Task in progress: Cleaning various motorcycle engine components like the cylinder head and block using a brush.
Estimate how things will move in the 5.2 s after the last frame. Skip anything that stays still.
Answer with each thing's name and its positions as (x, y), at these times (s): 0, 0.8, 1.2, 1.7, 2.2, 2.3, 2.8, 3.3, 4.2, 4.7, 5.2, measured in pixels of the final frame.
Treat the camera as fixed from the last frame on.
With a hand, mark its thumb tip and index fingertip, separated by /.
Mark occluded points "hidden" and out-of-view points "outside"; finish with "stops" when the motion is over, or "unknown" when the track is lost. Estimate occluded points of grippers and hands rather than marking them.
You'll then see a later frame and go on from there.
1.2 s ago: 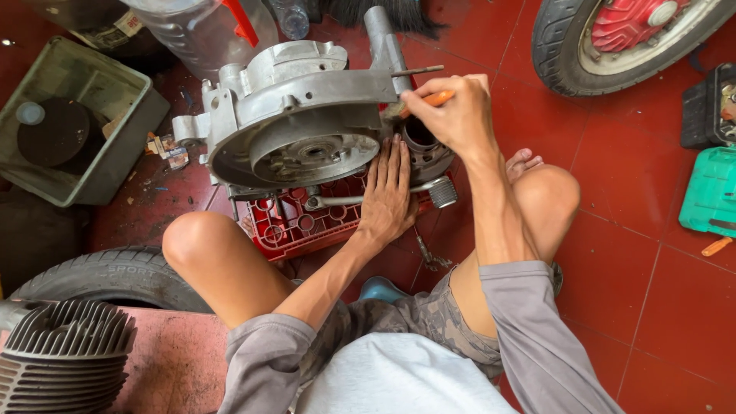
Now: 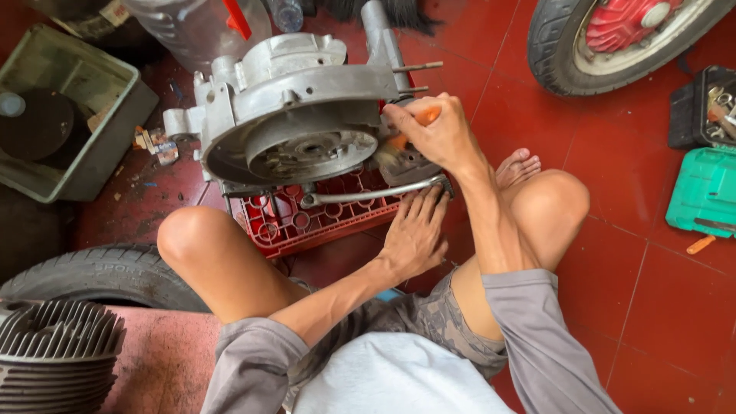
orange-handled paintbrush: (412, 128) (421, 119) (411, 109) (412, 107) (416, 95) (426, 93) (426, 80) (457, 66) (495, 137) (493, 140) (448, 205)
left hand: (443, 244)/(448, 196) (439, 237)/(447, 194) (437, 236)/(446, 195) (434, 234)/(446, 195) (435, 225)/(441, 195) (434, 208)/(437, 185) (414, 178)/(410, 146) (415, 177)/(408, 145) (420, 214)/(410, 154) (422, 231)/(418, 172) (407, 215)/(398, 178)
right hand: (390, 116)/(409, 141) (395, 102)/(396, 126) (401, 103)/(398, 125) (404, 97)/(400, 110) (410, 90)/(407, 96) (418, 85)/(414, 85) (409, 88)/(405, 90) (447, 53)/(445, 71) (516, 103)/(489, 127) (508, 110)/(484, 135) (490, 190)/(453, 193)

